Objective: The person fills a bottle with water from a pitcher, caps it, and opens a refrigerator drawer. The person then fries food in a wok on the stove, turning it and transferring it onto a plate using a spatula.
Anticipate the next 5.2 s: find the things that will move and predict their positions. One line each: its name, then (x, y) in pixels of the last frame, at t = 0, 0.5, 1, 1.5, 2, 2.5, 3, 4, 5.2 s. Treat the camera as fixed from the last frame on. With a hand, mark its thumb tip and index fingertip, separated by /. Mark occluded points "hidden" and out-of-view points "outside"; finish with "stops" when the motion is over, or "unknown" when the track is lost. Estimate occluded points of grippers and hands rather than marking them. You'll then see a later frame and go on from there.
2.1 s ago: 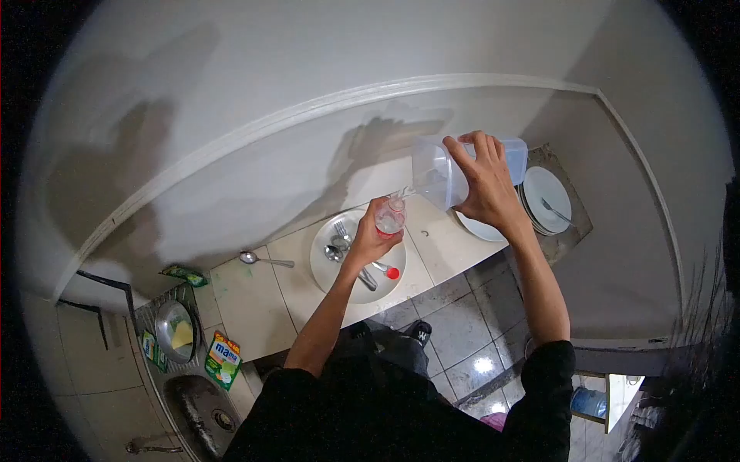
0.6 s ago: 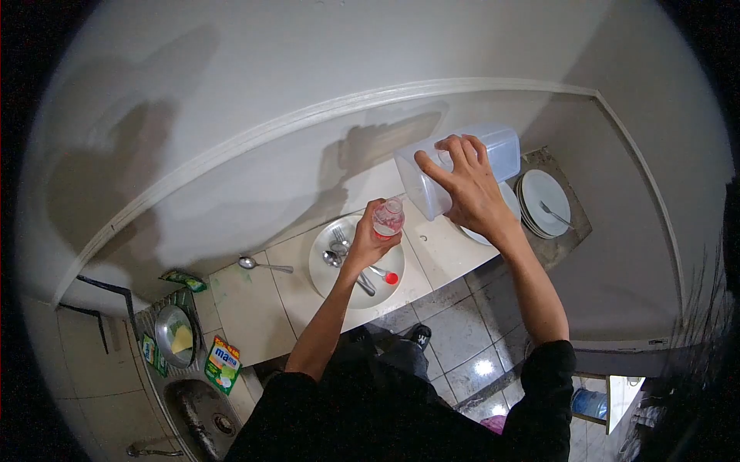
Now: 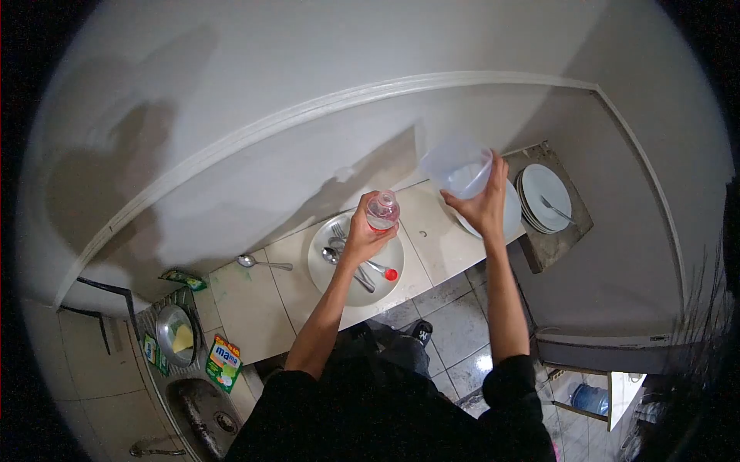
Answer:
translucent plastic pitcher: (459, 169) (436, 192) (433, 192) (433, 192) (433, 192) (433, 192) (433, 192) hidden hidden
clear water bottle with red label: (383, 211) (376, 211) (368, 211) (369, 215) (379, 224) (483, 250) (596, 307) (646, 373) (635, 414)
red bottle cap: (391, 275) (391, 275) (391, 275) (394, 267) (430, 269) (522, 270) (620, 307) (658, 378) hidden
left hand: (398, 227)/(383, 197) (394, 226)/(378, 193) (389, 223)/(371, 195) (392, 229)/(372, 199) (402, 237)/(385, 207) (498, 269)/(494, 236) (597, 324)/(608, 299) (644, 382)/(652, 379) (635, 418)/(638, 413)
right hand: (450, 193)/(489, 149) (421, 206)/(456, 183) (400, 269)/(408, 255) (391, 274)/(398, 261) (429, 270)/(435, 262) (528, 272)/(525, 263) (624, 311)/(627, 302) (658, 376)/(659, 377) (646, 414)/(639, 420)

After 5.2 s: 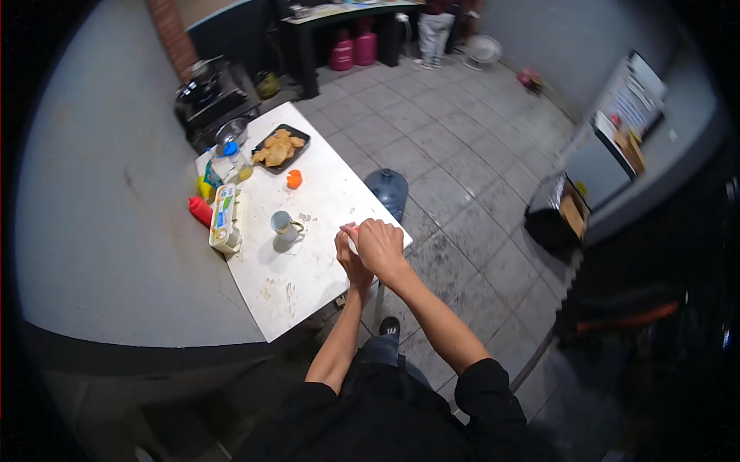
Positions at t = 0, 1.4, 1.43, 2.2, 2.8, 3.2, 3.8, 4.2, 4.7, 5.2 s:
clear water bottle with red label: (355, 240) (339, 218) stops
slotted metal spatula: hidden hidden hidden (208, 75) (208, 75) (208, 74) (192, 73) (192, 78) (202, 78) (200, 69)
left hand: (365, 237)/(353, 226) (352, 71)/(342, 74) (347, 64)/(335, 66) (261, 59)/(257, 61) (217, 77)/(218, 81) stops
right hand: (346, 226)/(367, 236) (364, 83)/(363, 82) (359, 88)/(358, 89) (265, 60)/(261, 61) (217, 79)/(212, 78) (219, 72)/(214, 73) (190, 75)/(186, 75) (185, 80)/(185, 80) (189, 80)/(194, 79) (188, 71)/(193, 70)

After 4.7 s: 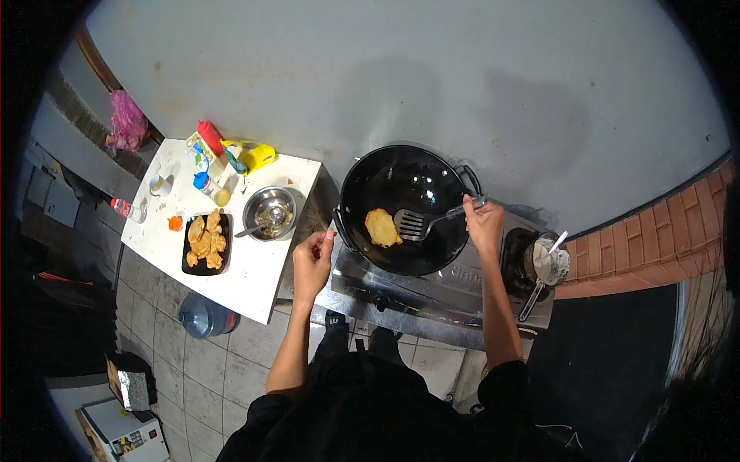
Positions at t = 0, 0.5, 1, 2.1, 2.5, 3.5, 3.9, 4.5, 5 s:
clear water bottle with red label: (127, 210) (127, 210) (127, 210) (127, 210) (127, 210) (127, 210) (127, 210) (128, 215) (88, 349)
red bottle cap: (114, 203) (114, 203) (114, 203) (114, 203) (114, 203) (114, 203) (114, 203) (87, 279) (79, 343)
slotted metal spatula: (429, 222) (430, 217) (419, 192) (464, 264) (466, 264) hidden hidden hidden hidden
golden fried fritter: (382, 228) (375, 219) (379, 210) (409, 219) (409, 219) (409, 219) (409, 219) hidden hidden
left hand: (332, 233)/(332, 237) (328, 233)/(331, 237) (328, 233)/(331, 238) (337, 230)/(332, 233) (340, 241)/(336, 244) (194, 350)/(192, 334) (132, 325)/(137, 316) (102, 299)/(105, 293) (94, 357)/(88, 352)
right hand: (465, 198)/(469, 213) (474, 190)/(473, 209) (469, 176)/(465, 190) (481, 298)/(489, 284) (481, 292)/(486, 282) (227, 335)/(223, 328) (160, 288)/(157, 276) (122, 202)/(129, 196) (84, 342)/(85, 336)

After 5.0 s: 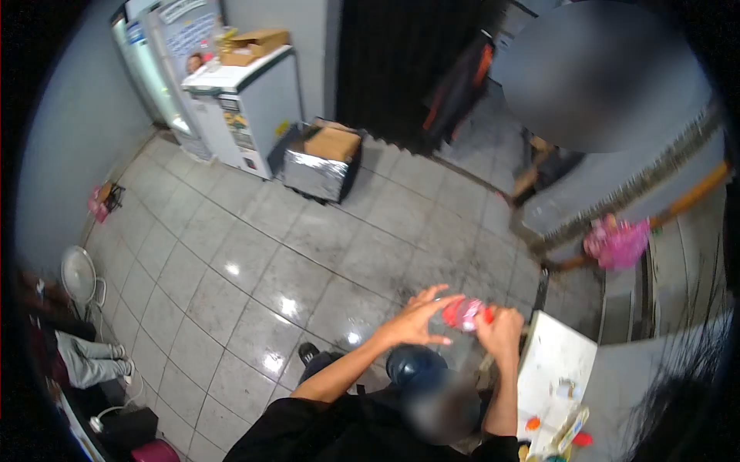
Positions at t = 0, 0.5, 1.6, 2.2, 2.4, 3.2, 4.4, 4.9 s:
clear water bottle with red label: (464, 314) (231, 155) (109, 127) (124, 107) (130, 103) (165, 97) (172, 99) (175, 106)
red bottle cap: (489, 314) (231, 130) (95, 120) (121, 91) (131, 84) (169, 77) (179, 82) (177, 89)
left hand: (449, 332)/(455, 295) (241, 154)/(226, 142) (104, 120)/(108, 120) (123, 102)/(126, 102) (130, 97)/(134, 99) (166, 91)/(170, 91) (174, 96)/(176, 95) (177, 103)/(179, 102)
right hand: (480, 309)/(488, 316) (232, 129)/(243, 135) (112, 122)/(113, 131) (116, 114)/(121, 113) (120, 111)/(127, 109) (203, 97)/(206, 101) (209, 93)/(213, 96) (207, 83)/(212, 87)

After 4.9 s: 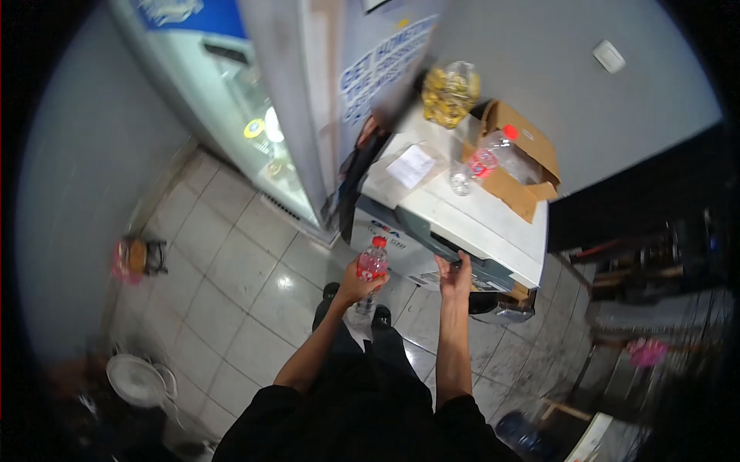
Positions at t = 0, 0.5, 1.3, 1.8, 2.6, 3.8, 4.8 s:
clear water bottle with red label: (370, 274) (394, 298) (418, 279) (478, 269) hidden hidden hidden
red bottle cap: (379, 241) (384, 266) (436, 277) (484, 271) hidden hidden hidden
white chest freezer lid with grey handle: (468, 202) (463, 200) (464, 199) (503, 207) (516, 216) (509, 210) (465, 213)
left hand: (387, 280)/(381, 267) (404, 290)/(394, 282) (426, 285)/(417, 264) (465, 254)/(476, 246) (486, 241)/(494, 236) (414, 269)/(418, 262) (403, 252)/(402, 244)
right hand: (459, 253)/(456, 250) (475, 247)/(464, 244) (493, 246)/(471, 244) (506, 238)/(485, 234) (506, 229)/(484, 238) (490, 233)/(473, 238) (455, 260)/(436, 267)

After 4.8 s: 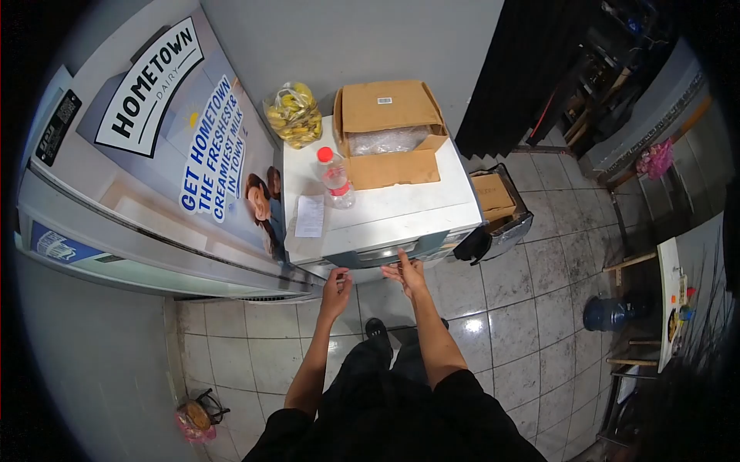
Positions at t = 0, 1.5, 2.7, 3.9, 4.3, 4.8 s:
slotted metal spatula: hidden hidden hidden (672, 402) (674, 401) (683, 392)
left hand: (350, 276)/(347, 270) (634, 419)/(636, 417) (642, 439)/(641, 438) (678, 397)/(677, 396) (687, 379)/(685, 377) (686, 375)/(687, 371)
right hand: (400, 247)/(393, 262) outside (635, 445)/(635, 444) (664, 415)/(666, 414) (669, 414)/(670, 413) (681, 400)/(681, 399)

